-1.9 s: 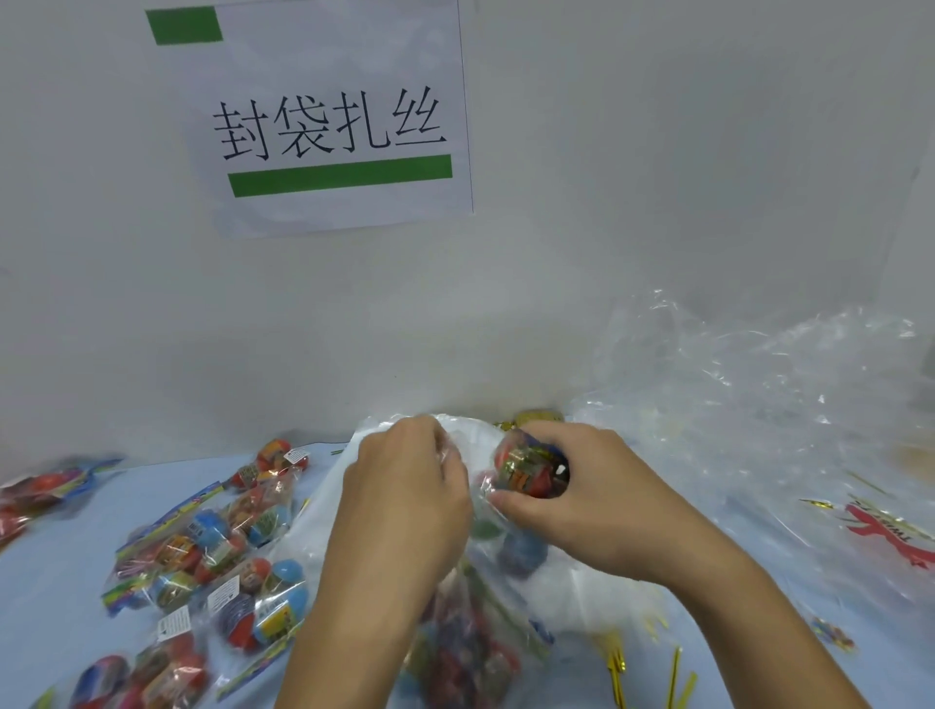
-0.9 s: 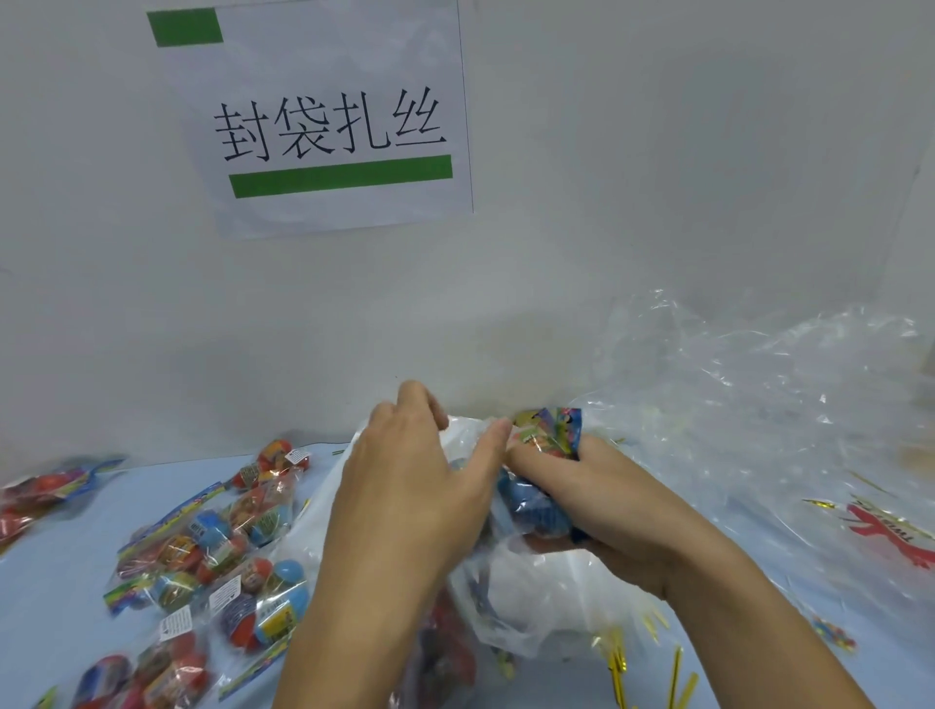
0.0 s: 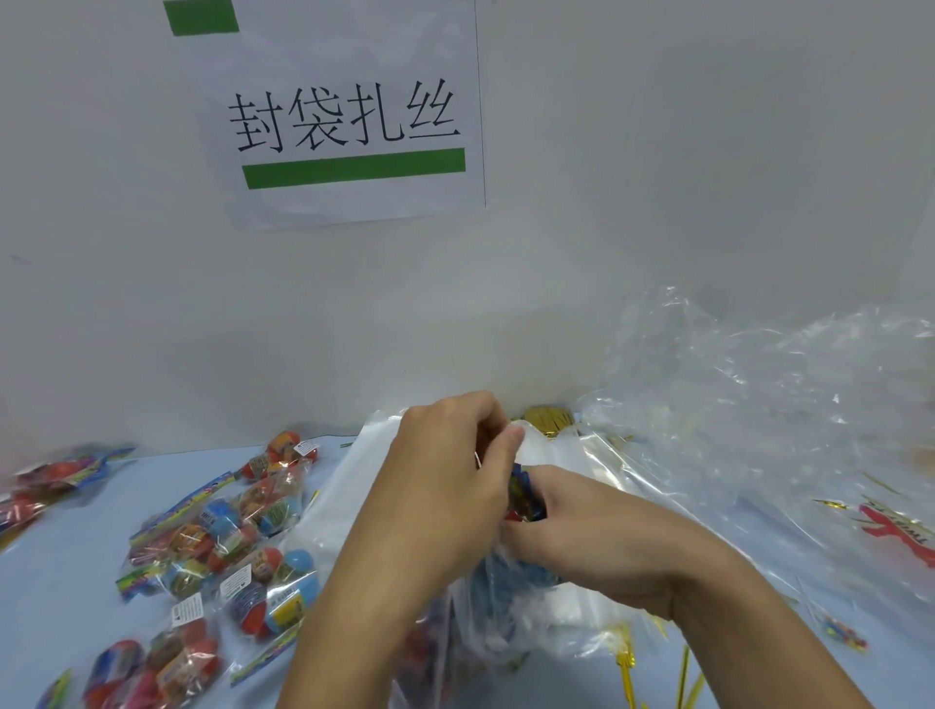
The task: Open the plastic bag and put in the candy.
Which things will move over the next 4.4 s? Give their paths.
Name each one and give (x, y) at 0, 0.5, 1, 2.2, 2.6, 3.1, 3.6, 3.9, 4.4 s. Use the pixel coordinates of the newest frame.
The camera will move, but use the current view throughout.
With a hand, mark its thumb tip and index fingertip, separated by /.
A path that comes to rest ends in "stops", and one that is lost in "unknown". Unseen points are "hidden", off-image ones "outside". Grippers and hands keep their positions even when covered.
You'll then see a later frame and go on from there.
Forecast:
clear plastic bag: (475, 614) (479, 603) (382, 536) (551, 531) (544, 494) (487, 500) (460, 472) (498, 489) (505, 498)
colorful egg candy packet: (516, 534) (527, 541) hidden (518, 567) (522, 464) (482, 478) (438, 458) (483, 496) (487, 505)
left hand: (518, 416)/(513, 455) (528, 426)/(521, 457) (569, 437)/(558, 468) (549, 414)/(566, 447) (566, 441)/(554, 417) (456, 432)/(478, 432) (382, 402)/(401, 391) (411, 409)/(449, 407) (406, 424)/(453, 426)
right hand: (499, 526)/(513, 534) (488, 497)/(478, 521) (480, 481)/(451, 483) (517, 458)/(508, 500) (544, 413)/(480, 450) (530, 415)/(460, 459) (534, 460)/(525, 414) (560, 433)/(554, 447) (574, 447)/(570, 454)

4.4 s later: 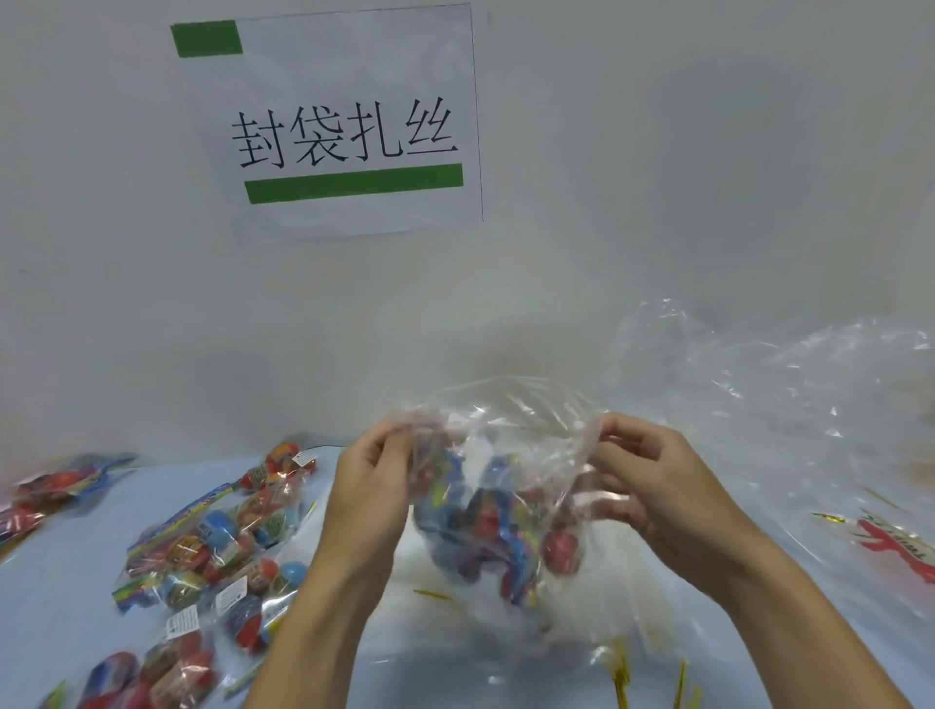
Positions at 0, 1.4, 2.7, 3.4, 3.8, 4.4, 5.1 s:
clear plastic bag: (500, 512) (506, 631) (495, 651) (477, 646) (515, 644) (527, 645) (553, 629)
colorful egg candy packet: (482, 519) (502, 579) (470, 606) (467, 617) (493, 618) (497, 609) (525, 615)
left hand: (402, 437)/(448, 440) (502, 511)/(478, 519) (403, 547)/(476, 455) (413, 530)/(435, 483) (449, 544)/(467, 536) (462, 508)/(481, 527) (421, 491)/(506, 466)
right hand: (569, 461)/(565, 468) (488, 553)/(551, 562) (436, 520)/(481, 495) (491, 550)/(507, 544) (535, 523)/(563, 550) (475, 540)/(496, 546) (493, 529)/(496, 518)

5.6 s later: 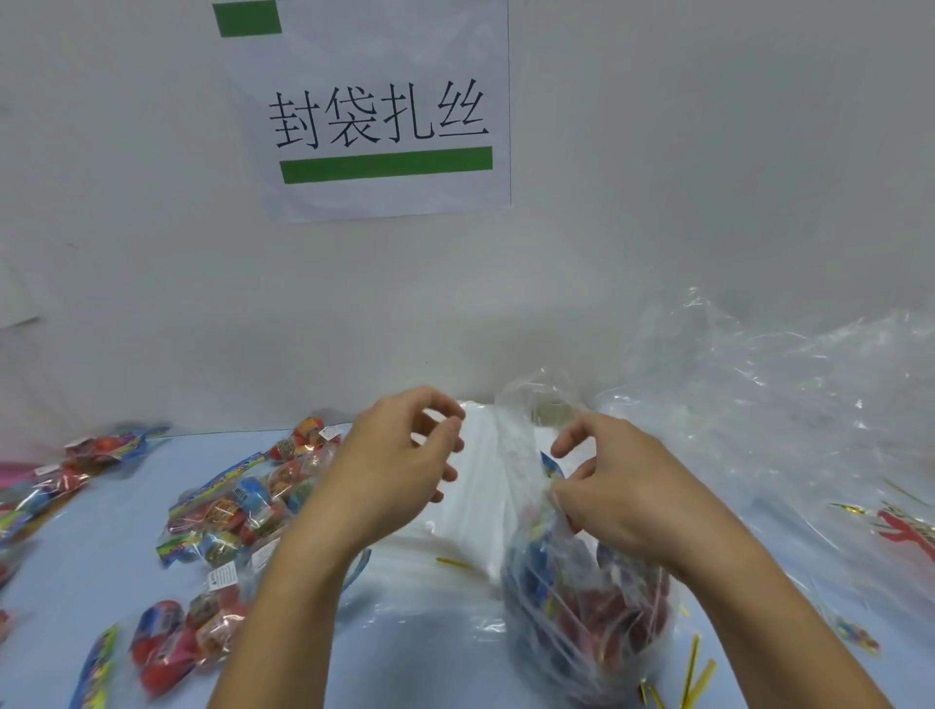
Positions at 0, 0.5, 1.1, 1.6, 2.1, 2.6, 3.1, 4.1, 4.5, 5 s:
clear plastic bag: (581, 592) (592, 604) (599, 595) (584, 609) (578, 594) (579, 588) (583, 566) (577, 582) (576, 593) (576, 594)
colorful egg candy packet: (555, 585) (566, 595) (558, 571) (561, 589) (553, 585) (551, 587) (552, 574) (556, 570) (538, 577) (538, 577)
left hand: (452, 413)/(468, 417) (509, 539)/(521, 579) (569, 632)/(558, 493) (557, 670)/(553, 527) (559, 635)/(546, 534) (558, 647)/(531, 528) (561, 632)/(554, 562) (598, 655)/(542, 527) (550, 691)/(546, 530) (561, 670)/(550, 534)
right hand: (558, 483)/(544, 452) (555, 505)/(579, 529) (533, 498)/(526, 514) (568, 503)/(597, 537) (639, 477)/(579, 431) (590, 512)/(511, 488) (583, 388)/(590, 333) (589, 572)/(591, 546) (589, 539)/(592, 557) (598, 563)/(558, 555)

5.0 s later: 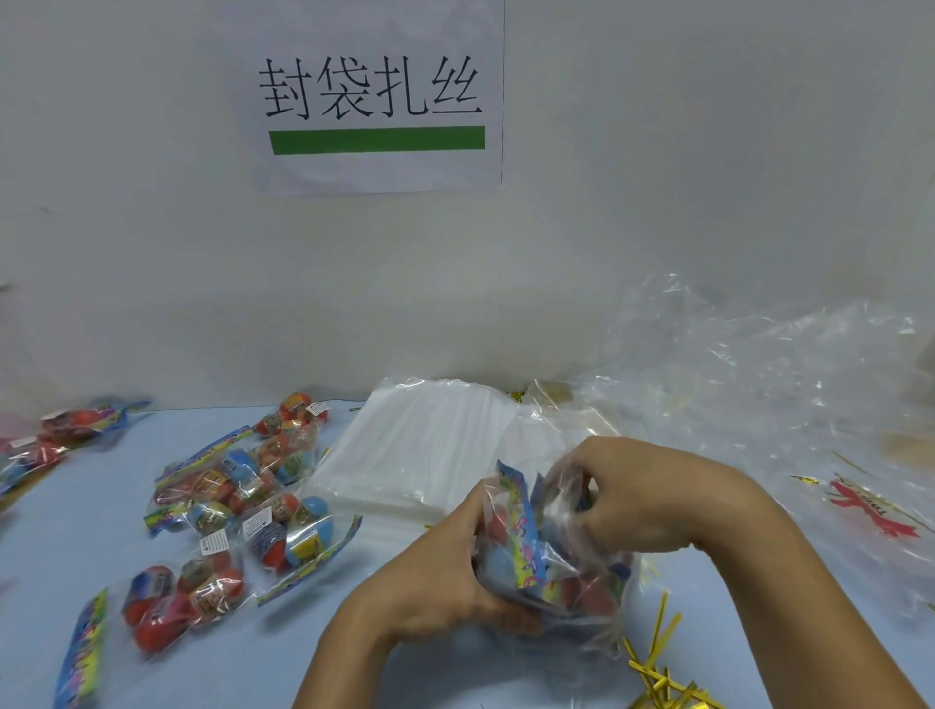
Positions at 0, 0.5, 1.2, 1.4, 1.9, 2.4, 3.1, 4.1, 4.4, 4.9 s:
clear plastic bag: (558, 553) (561, 551) (552, 542) (554, 537) (569, 531) (566, 531) (568, 510) (554, 519) (560, 504) (548, 485)
colorful egg candy packet: (523, 538) (525, 539) (529, 535) (530, 535) (540, 528) (537, 528) (515, 511) (529, 537) (536, 531) (523, 511)
left hand: (542, 620)/(535, 499) (548, 621)/(542, 485) (552, 604)/(540, 482) (554, 605)/(545, 484) (554, 601)/(541, 492) (564, 593)/(544, 482) (532, 570)/(511, 482) (510, 419)/(498, 404) (456, 379)/(498, 396) (411, 353)/(454, 349)
right hand: (579, 524)/(542, 518) (573, 521)/(560, 535) (584, 492)/(543, 445) (588, 500)/(555, 461) (634, 467)/(618, 467) (622, 488)/(623, 487) (686, 395)/(655, 363) (626, 425)/(591, 392) (624, 376)/(628, 382) (634, 337)/(624, 332)

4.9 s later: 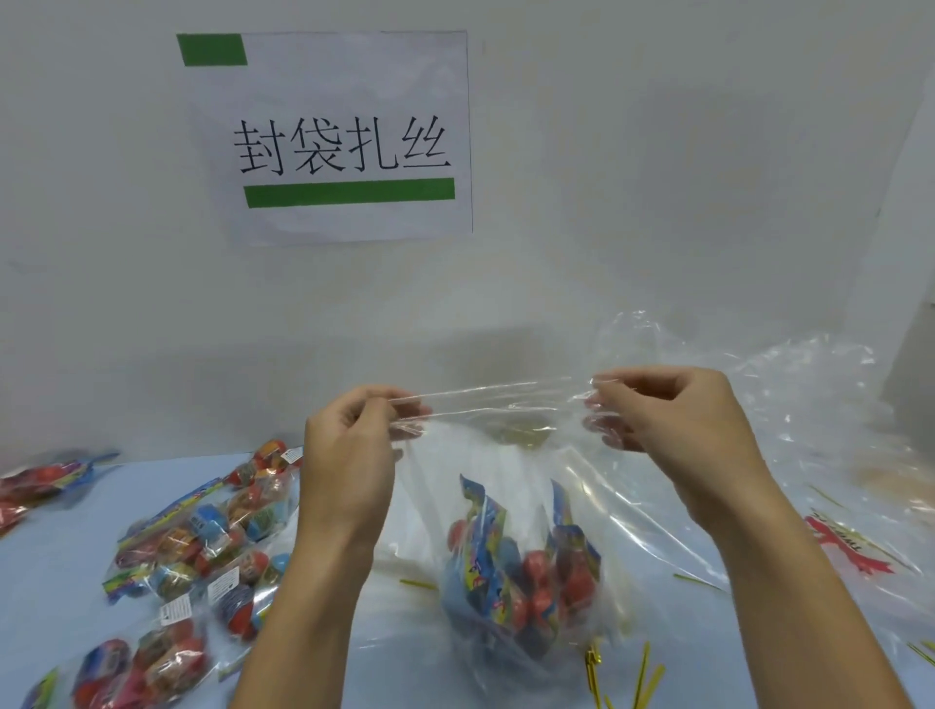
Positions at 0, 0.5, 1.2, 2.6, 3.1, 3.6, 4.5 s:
clear plastic bag: (519, 541) (517, 537) (516, 537) (517, 616) (548, 631) (552, 545) (471, 562)
colorful egg candy packet: (494, 570) (489, 577) (484, 558) (503, 612) (523, 557) (541, 508) (468, 557)
left hand: (379, 407)/(421, 402) (353, 425)/(378, 359) (457, 401)/(446, 407) (562, 475)/(556, 460) unknown
right hand: (600, 384)/(590, 380) (650, 361)/(616, 327) (631, 416)/(613, 339) (476, 564)/(452, 525) (507, 557)/(525, 564) (548, 459)/(526, 457) (478, 482)/(444, 481)

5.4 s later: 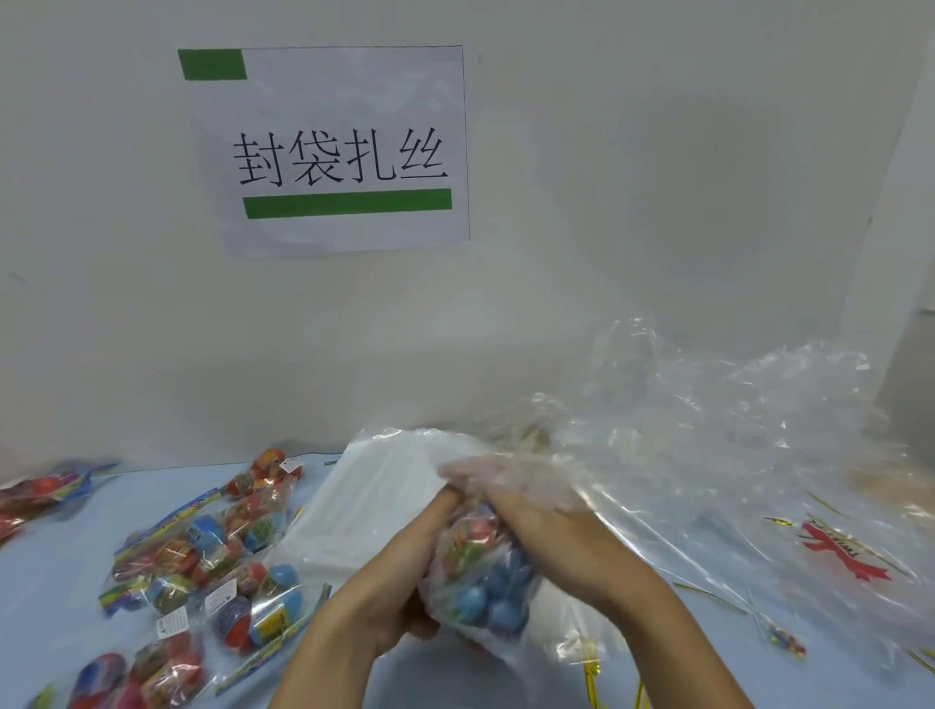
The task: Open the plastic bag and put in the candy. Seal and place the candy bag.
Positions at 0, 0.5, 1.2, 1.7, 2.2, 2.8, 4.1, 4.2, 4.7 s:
clear plastic bag: (485, 567) (516, 495) (512, 620) (466, 620) (497, 602) (502, 610) (494, 609) (489, 602) (499, 608)
colorful egg candy packet: (485, 577) (514, 483) (506, 620) (458, 617) (487, 610) (487, 617) (489, 617) (483, 612) (489, 618)
left hand: (473, 482)/(493, 562) (537, 484)/(502, 434) (557, 528)/(551, 491) (455, 467)/(447, 466) (504, 488)/(520, 494) (506, 510)/(515, 511) (497, 496)/(509, 498) (490, 492)/(500, 494) (497, 497)/(505, 495)
right hand: (469, 478)/(441, 466) (541, 435)/(523, 447) (485, 506)/(461, 517) (437, 505)/(447, 546) (483, 498)/(476, 483) (533, 517)/(513, 489) (479, 513)/(505, 545) (479, 505)/(493, 531) (485, 500)/(488, 524)

